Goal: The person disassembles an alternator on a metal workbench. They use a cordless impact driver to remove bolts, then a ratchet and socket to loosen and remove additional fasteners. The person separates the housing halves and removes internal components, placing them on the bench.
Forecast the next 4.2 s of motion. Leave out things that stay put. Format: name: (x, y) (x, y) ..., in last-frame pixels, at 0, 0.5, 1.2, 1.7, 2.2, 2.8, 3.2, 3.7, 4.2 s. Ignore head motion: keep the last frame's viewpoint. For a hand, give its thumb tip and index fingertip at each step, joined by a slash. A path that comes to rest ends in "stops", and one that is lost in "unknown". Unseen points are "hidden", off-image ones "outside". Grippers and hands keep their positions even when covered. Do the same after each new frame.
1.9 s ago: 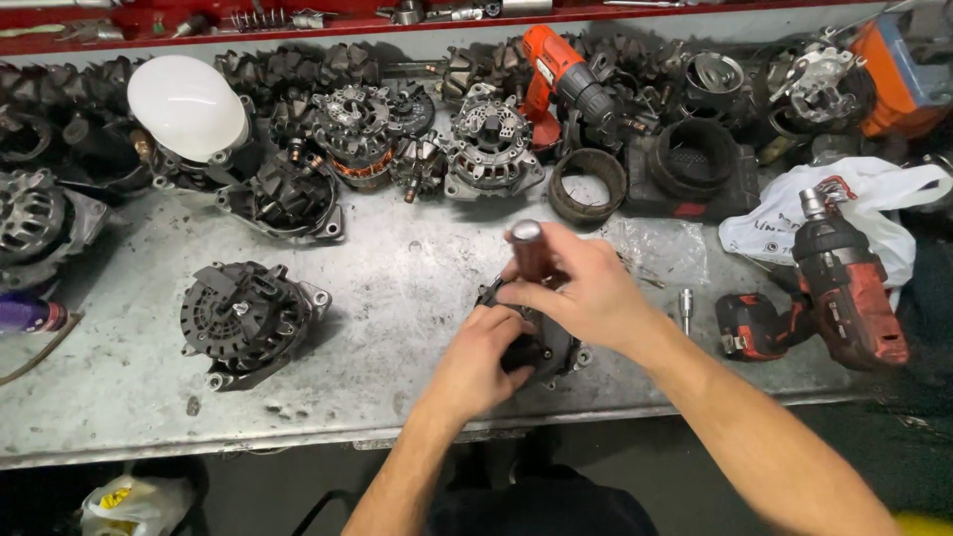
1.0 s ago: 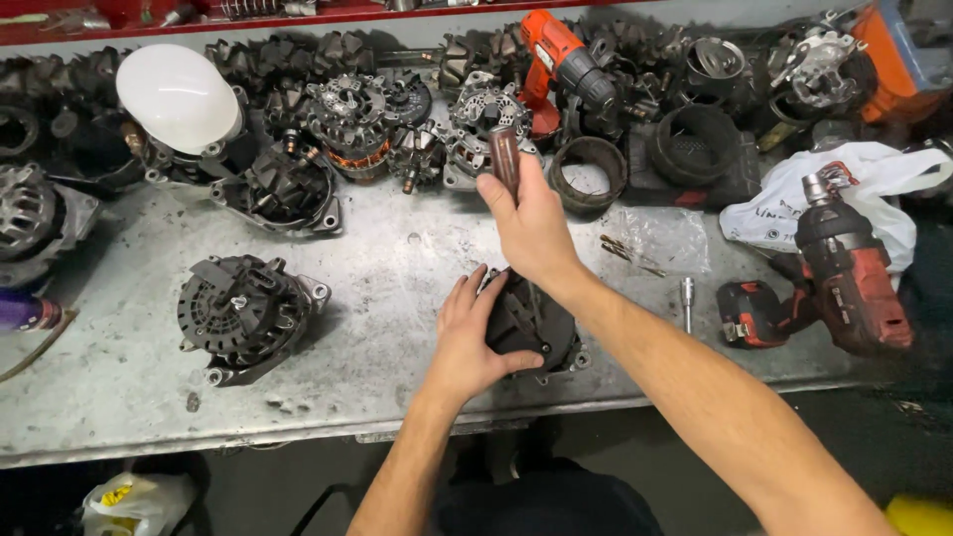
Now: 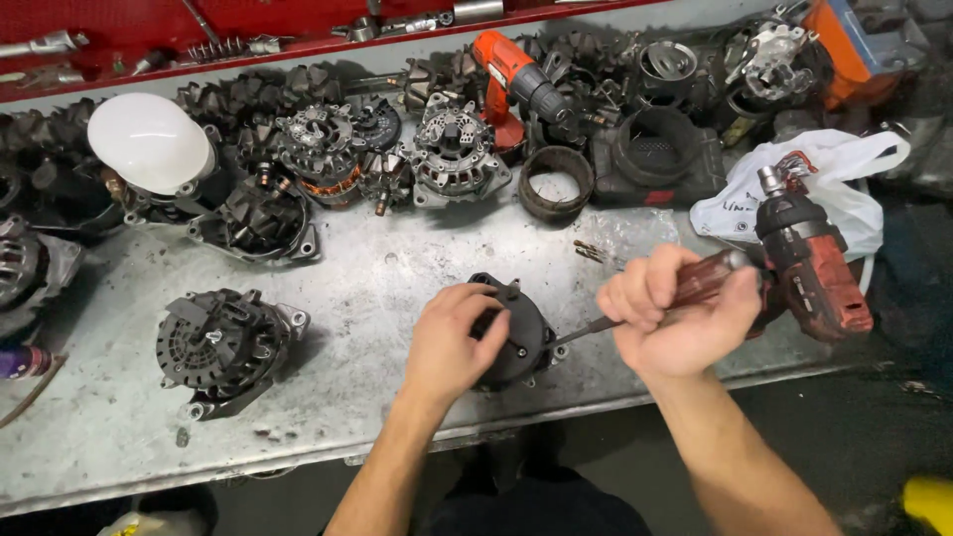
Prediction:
screwdriver with reddish-brown handle: (663, 296) (607, 301) (589, 305) (591, 297) (591, 295) (659, 280) (696, 305) (692, 317) (699, 351)
left hand: (507, 322)/(503, 317) (489, 345)/(484, 339) (497, 348)/(491, 342) (499, 351)/(493, 344) (507, 360)/(505, 340) (520, 327)/(522, 307) (511, 345)/(509, 321) (526, 332)/(518, 294) (541, 314)/(544, 267)
right hand: (768, 264)/(672, 304) (704, 263)/(627, 301) (661, 257)/(604, 300) (669, 245)/(609, 288) (669, 247)/(604, 289) (790, 234)/(688, 277) (811, 261)/(734, 296) (783, 275)/(723, 294) (773, 317)/(720, 325)

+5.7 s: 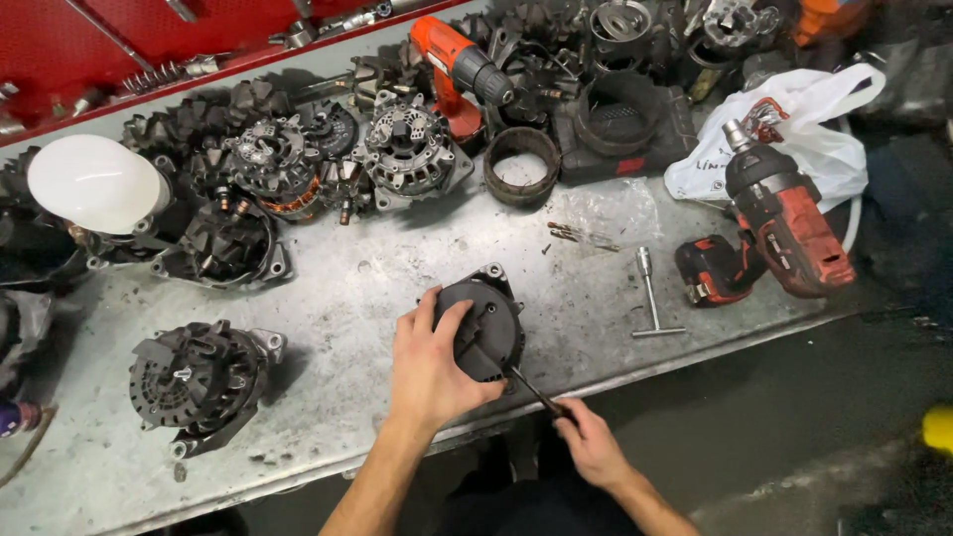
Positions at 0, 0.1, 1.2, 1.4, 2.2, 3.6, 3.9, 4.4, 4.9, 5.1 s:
screwdriver with reddish-brown handle: (557, 412) (541, 415) (531, 426) (540, 406) (616, 410) (601, 368) (670, 342) (553, 310) (537, 322) (513, 324)
round black plastic alternator cover: (475, 329) (474, 329) (484, 325) (488, 321) (390, 268) (338, 323) stops
left hand: (496, 383)/(469, 304) (493, 379)/(468, 307) (515, 368)/(479, 310) (517, 367)/(482, 309) (443, 327)/(379, 247) (490, 382)/(451, 314) (527, 369)/(459, 287) (536, 350)/(445, 292) (541, 346)/(453, 284) (529, 357)/(461, 280)
right hand: (561, 428)/(552, 407) (549, 428)/(539, 412) (524, 439)/(524, 419) (533, 422)/(527, 418) (613, 431)/(599, 414) (630, 402)/(658, 367) (700, 342)/(729, 308) (602, 275)/(587, 310) (550, 307)/(555, 332) (514, 331)/(522, 324)

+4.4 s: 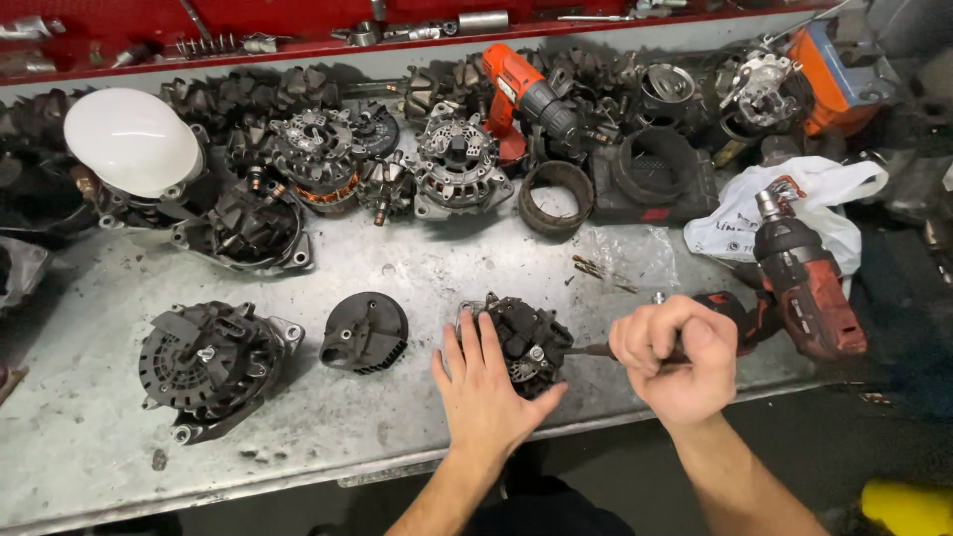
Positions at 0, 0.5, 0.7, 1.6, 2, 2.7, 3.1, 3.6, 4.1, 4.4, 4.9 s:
screwdriver with reddish-brown handle: (633, 353) (617, 363) (598, 363) (595, 347) (603, 361) (646, 331) (630, 311) (634, 299) (622, 299) (614, 293) (583, 276)
left hand: (561, 384)/(480, 317) (564, 381)/(489, 309) (552, 391)/(498, 307) (546, 402)/(513, 308) (550, 398)/(510, 308) (531, 421)/(511, 315) (526, 419)/(518, 314) (527, 415)/(518, 311) (528, 415)/(518, 311) (528, 414)/(518, 310) (534, 408)/(512, 306)
right hand: (692, 326)/(666, 357) (634, 351)/(633, 374) (601, 370)/(605, 363) (620, 336)/(623, 371) (635, 354)/(656, 384) (755, 280)/(713, 348) (716, 259)/(688, 324) (727, 242)/(698, 305) (701, 240)/(680, 303) (675, 234)/(661, 290) (631, 262)/(621, 304)

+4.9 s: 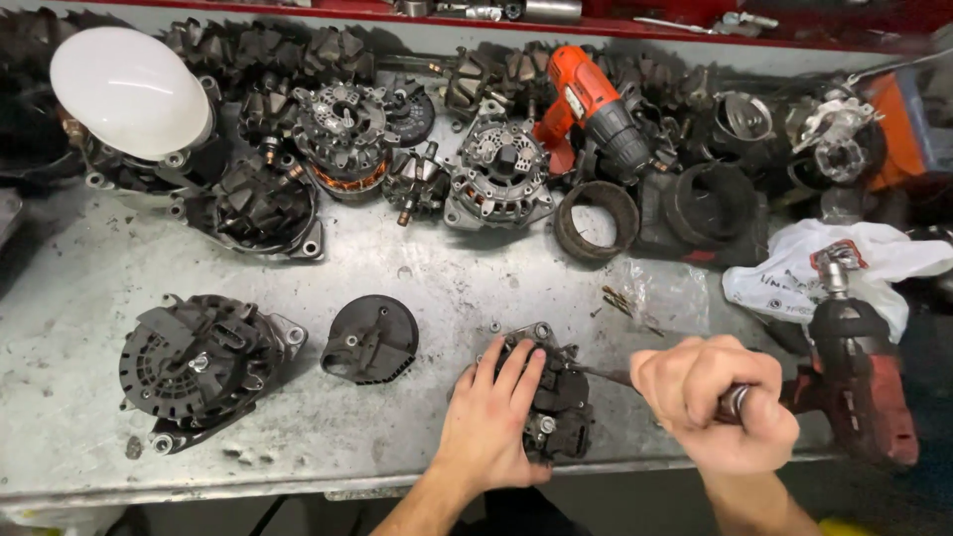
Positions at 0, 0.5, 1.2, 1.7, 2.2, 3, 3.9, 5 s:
screwdriver with reddish-brown handle: (670, 390) (651, 362) (603, 353) (652, 346) (659, 425) (667, 395) (651, 456) (711, 464)
dark alternator body: (539, 399) (537, 404) (538, 392) (532, 397) (553, 435) (569, 442) (574, 449) (566, 445)
left hand: (545, 465)/(539, 352) (545, 470)/(544, 357) (569, 451)/(533, 354) (548, 469)/(543, 353) (603, 424)/(629, 404) (632, 427)/(641, 405) (613, 478)/(631, 458) (647, 501)/(638, 456)
right hand: (753, 406)/(709, 430) (684, 344)/(663, 350) (661, 368)/(659, 416) (666, 347)/(648, 330) (717, 498)/(675, 434) (681, 448)/(719, 394) (648, 502)/(670, 457) (682, 494)/(778, 410)

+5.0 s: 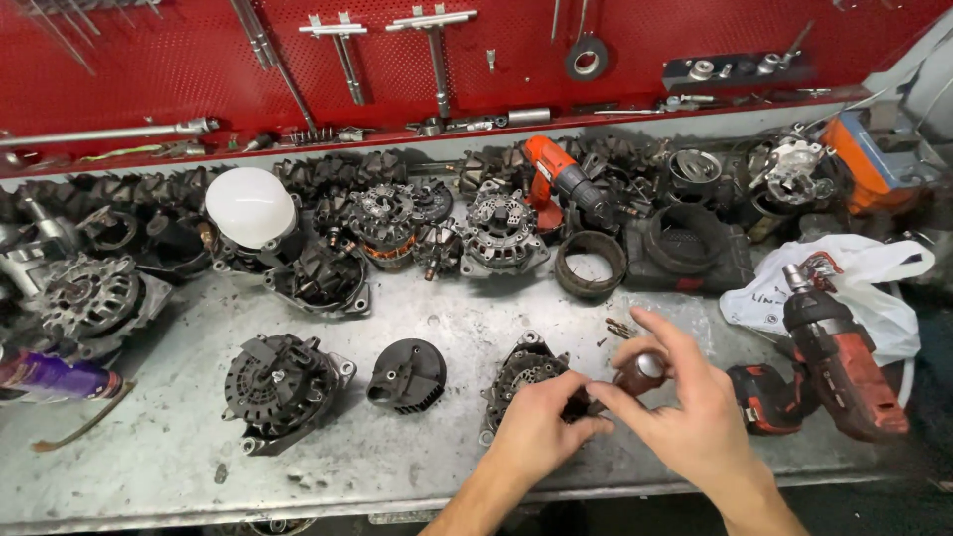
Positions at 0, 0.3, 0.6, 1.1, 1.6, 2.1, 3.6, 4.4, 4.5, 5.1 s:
screwdriver with reddish-brown handle: (628, 380) (606, 383) (571, 428) (567, 423) (477, 455) (517, 408) (591, 383) (576, 365) (571, 358) (596, 410)
left hand: (601, 434)/(590, 398) (596, 440)/(583, 411) (565, 453)/(572, 442) (565, 449)/(572, 432) (562, 472)/(544, 452) (576, 460)/(551, 437) (556, 460)/(528, 378) (566, 454)/(538, 384) (566, 457)/(540, 385) (532, 436)/(560, 410)
right hand: (599, 394)/(637, 310) (582, 407)/(601, 324) (597, 489)/(547, 379) (553, 453)/(541, 359) (623, 461)/(637, 447) (616, 367)/(591, 344) (597, 356)/(574, 376) (576, 385)/(591, 393) (565, 374)/(591, 396) (600, 430)/(576, 406)

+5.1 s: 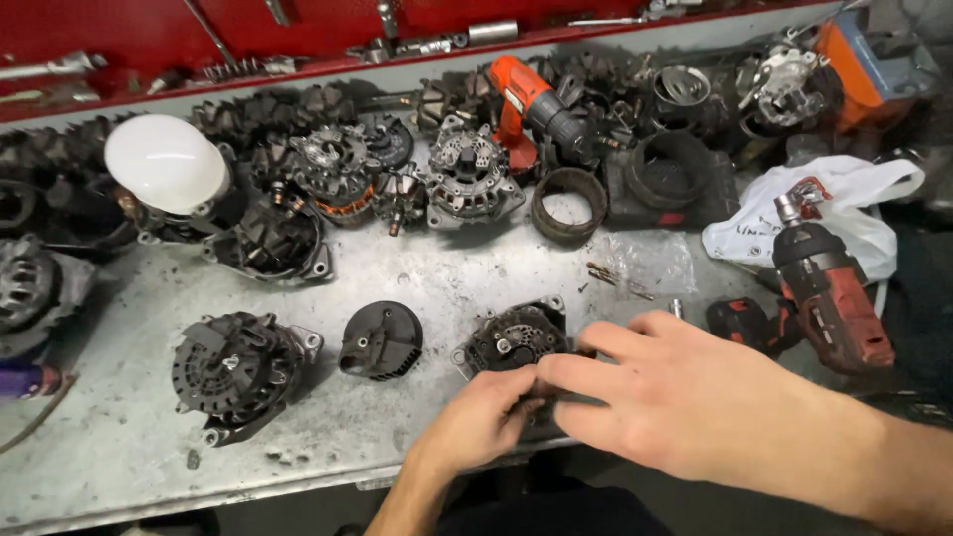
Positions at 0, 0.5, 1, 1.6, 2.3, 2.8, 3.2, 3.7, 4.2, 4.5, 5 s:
screwdriver with reddish-brown handle: (596, 390) (517, 350) (527, 347) (525, 353) (533, 376) (531, 382) (518, 381) (544, 400) (567, 384) (558, 387) (550, 384)
dark alternator body: (517, 357) (525, 376) (532, 375) (527, 373) (514, 369) (517, 384) (518, 383) (514, 383) stops
left hand: (523, 412)/(553, 385) (502, 379)/(496, 358) (508, 377)/(513, 353) (515, 378)/(501, 353) (526, 395)/(519, 376) (521, 406)/(522, 379) (518, 405)/(508, 371) (525, 423)/(536, 376) (532, 423)/(536, 408) (531, 417)/(519, 406) (527, 415)/(526, 417)
right hand: (605, 428)/(576, 401) (503, 370)/(505, 342) (515, 368)/(505, 345) (504, 390)/(502, 339) (532, 398)/(556, 370) (541, 434)/(530, 386) (515, 446)/(487, 370) (532, 439)/(516, 390) (503, 408)/(535, 365) (487, 407)/(520, 358) (492, 407)/(523, 359)

